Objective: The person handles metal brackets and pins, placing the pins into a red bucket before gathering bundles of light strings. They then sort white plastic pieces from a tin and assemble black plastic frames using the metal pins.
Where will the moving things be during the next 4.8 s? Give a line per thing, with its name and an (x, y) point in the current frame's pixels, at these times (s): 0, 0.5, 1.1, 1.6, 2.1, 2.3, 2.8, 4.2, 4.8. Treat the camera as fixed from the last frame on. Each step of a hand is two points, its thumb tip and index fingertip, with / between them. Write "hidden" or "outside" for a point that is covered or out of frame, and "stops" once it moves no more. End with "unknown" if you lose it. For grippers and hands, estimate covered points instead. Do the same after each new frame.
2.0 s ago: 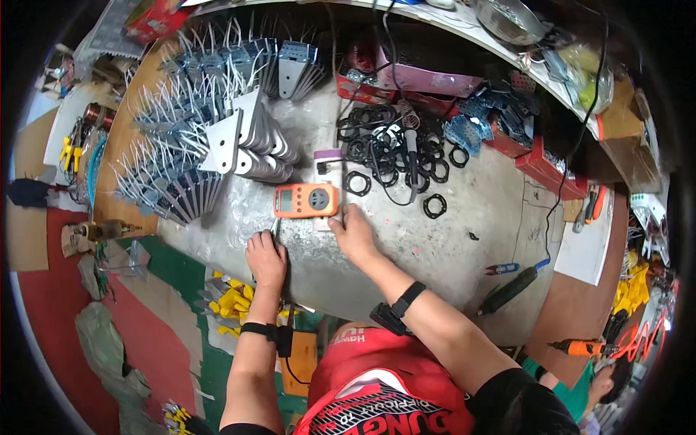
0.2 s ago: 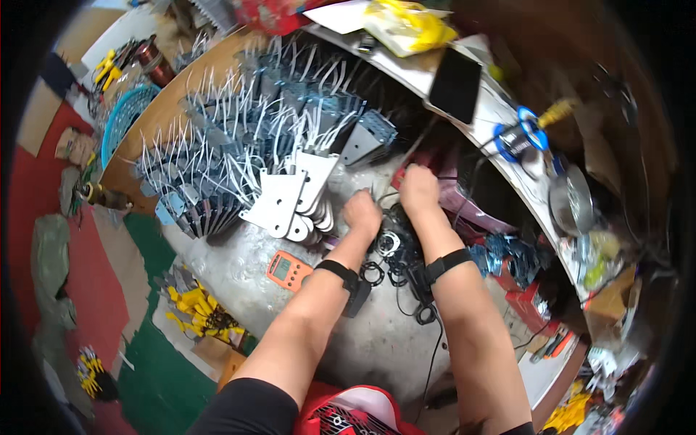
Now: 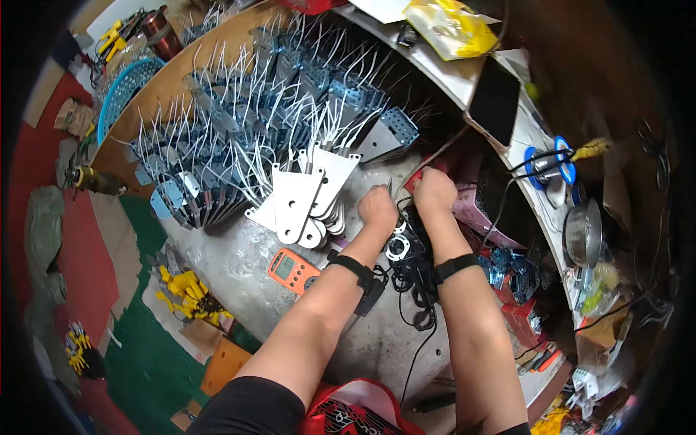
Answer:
teal-handled pliers: (389, 188) hidden hidden (353, 157) (379, 211) (379, 211) (379, 211) hidden hidden
black plastic ring: (385, 283) (385, 283) (385, 283) (385, 283) (362, 295) (373, 261) hidden hidden hidden
left hand: (385, 199)/(386, 194) (400, 192)/(400, 188) (379, 189)/(377, 176) (347, 151)/(345, 137) (360, 309)/(371, 298) (371, 283)/(382, 265) (368, 292)/(382, 277) (204, 390)/(201, 382) (116, 213)/(116, 206)
right hand: (416, 183)/(425, 180) (424, 182)/(430, 179) (431, 223)/(432, 207) (421, 360)/(423, 351) (427, 323)/(433, 310) (432, 311)/(443, 302) (416, 319)/(416, 312) (425, 328)/(408, 300) unknown

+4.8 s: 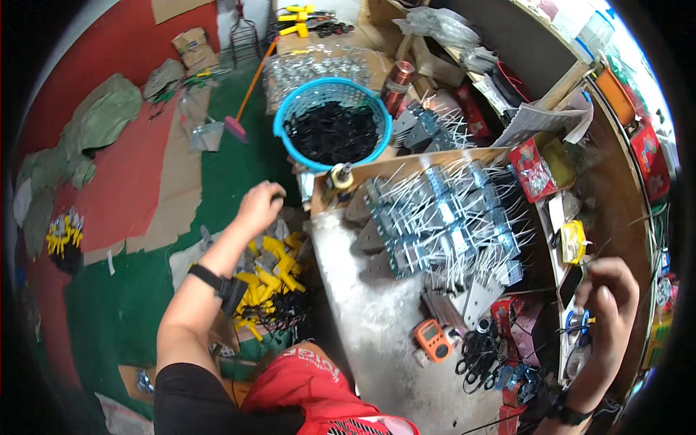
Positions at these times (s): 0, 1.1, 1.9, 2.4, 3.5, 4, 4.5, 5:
blue plastic basket of black rings: (333, 125) (317, 106) (319, 83) stops
stack of wired metal brackets: (411, 126) (411, 126) (411, 126) (414, 129) (341, 131) (340, 135) (335, 74) (386, 291)
left hand: (278, 202)/(279, 195) (277, 142)/(275, 137) (353, 147)/(353, 140) (398, 155)/(393, 144) (328, 158)/(323, 145) (340, 162)/(341, 152) (320, 104)/(316, 87) (362, 288)/(361, 251)
right hand: (601, 292)/(591, 270) (473, 147)/(465, 141) (455, 122)/(456, 115) (464, 124)/(463, 117) (355, 124)/(358, 113) (358, 131)/(351, 123) (363, 79)/(347, 88) (395, 358)/(407, 335)

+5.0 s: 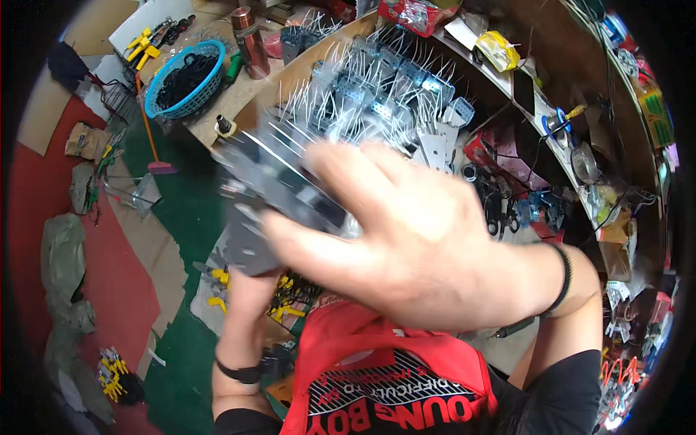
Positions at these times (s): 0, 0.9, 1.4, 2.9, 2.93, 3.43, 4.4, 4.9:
stack of wired metal brackets: (277, 196) (346, 208) (344, 206) hidden hidden hidden (341, 208) (341, 208)
stack of wired metal brackets: hidden hidden hidden (302, 55) (301, 55) (272, 73) (191, 63) (217, 178)
left hand: (304, 211)/(283, 181) (334, 235)/(323, 212) (329, 239)/(315, 218) (309, 82)/(301, 70) (308, 83)/(301, 71) (287, 94)/(279, 85) (216, 88)/(204, 72) (280, 166)/(254, 121)
right hand: (330, 254)/(307, 223) (364, 224)/(352, 207) (388, 206)/(374, 182) (295, 43)/(300, 25) (296, 45)/(300, 27) (269, 63)/(273, 44) (341, 49)/(335, 27) (442, 226)/(385, 131)

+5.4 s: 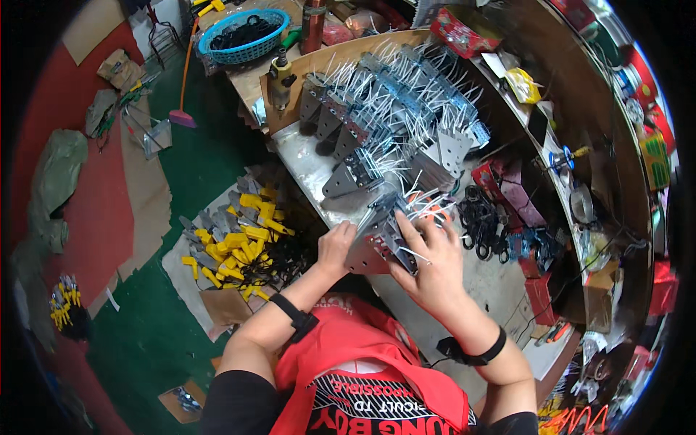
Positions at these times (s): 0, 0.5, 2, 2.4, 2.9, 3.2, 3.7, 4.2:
stack of wired metal brackets: (383, 237) (367, 220) (375, 209) (373, 203) (378, 203) (378, 207) (368, 212) (368, 212)
left hand: (356, 253)/(355, 231) (358, 236)/(353, 216) (337, 201)/(327, 177) (330, 210)/(320, 177) (321, 219)/(312, 184) (316, 219)/(307, 184) (279, 212)/(276, 203) (279, 73)/(279, 69)
right hand: (397, 264)/(403, 214) (371, 233)/(381, 191) (371, 267)/(367, 242) (367, 254)/(365, 239) (367, 256)/(367, 249) (370, 256)/(367, 252) (442, 255)/(437, 249) (384, 22)/(380, 15)

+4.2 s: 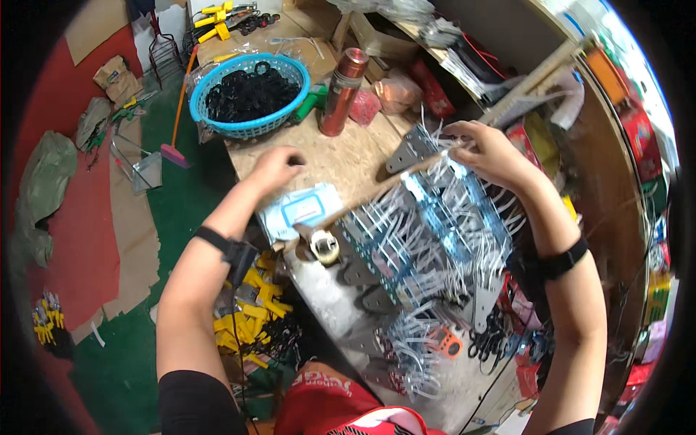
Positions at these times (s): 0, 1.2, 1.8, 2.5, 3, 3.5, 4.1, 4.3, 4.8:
stack of wired metal brackets: (413, 150) (405, 161) (355, 167) (310, 120) (238, 433) (309, 360) (323, 311) (321, 315) (311, 312)
left hand: (299, 172)/(299, 164) (382, 183)/(380, 173) (354, 181)/(351, 174) (314, 150)/(312, 129) (251, 330)/(235, 310) (313, 341)/(308, 323) (323, 307)/(319, 292) (324, 311)/(320, 294) (311, 317)/(310, 299)
right hand: (459, 153)/(453, 132) (409, 148)/(421, 138) (359, 154)/(378, 136) (547, 270)/(544, 244) outside/(467, 432) (311, 391)/(304, 333) (320, 349)/(322, 308) (315, 349)/(321, 310) (296, 348)/(312, 308)

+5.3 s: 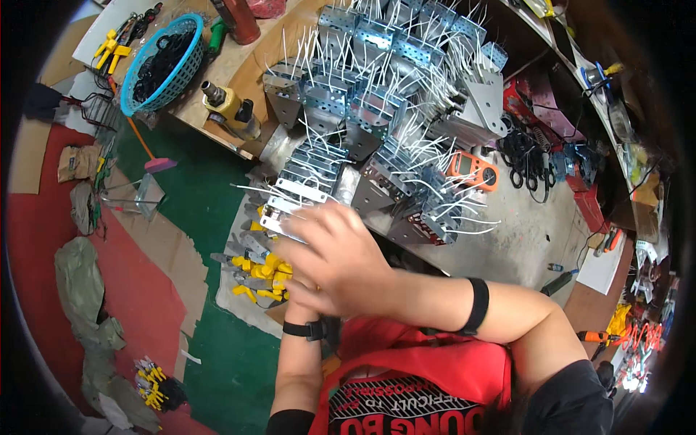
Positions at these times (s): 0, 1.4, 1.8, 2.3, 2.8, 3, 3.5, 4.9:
stack of wired metal brackets: (299, 196) (254, 210) (306, 291) (442, 293) (451, 224) stops
small stack of wired metal brackets: (321, 158) (321, 172) (321, 172) (321, 172) (321, 172) (321, 172) (321, 172) (332, 288)
left hand: (315, 215)/(299, 204) (272, 229)/(257, 221) (317, 290)/(306, 277) (415, 301)/(402, 282) (428, 236)/(414, 219) (431, 233)/(418, 218) (337, 246)/(316, 229) (326, 297)/(285, 280)
right hand: (303, 279)/(288, 242) (279, 245)/(285, 209) (350, 311)/(337, 274) (441, 304)/(429, 285) (441, 240)/(434, 230) (439, 236)/(433, 224) (443, 252)/(437, 239) (482, 277)/(477, 270)

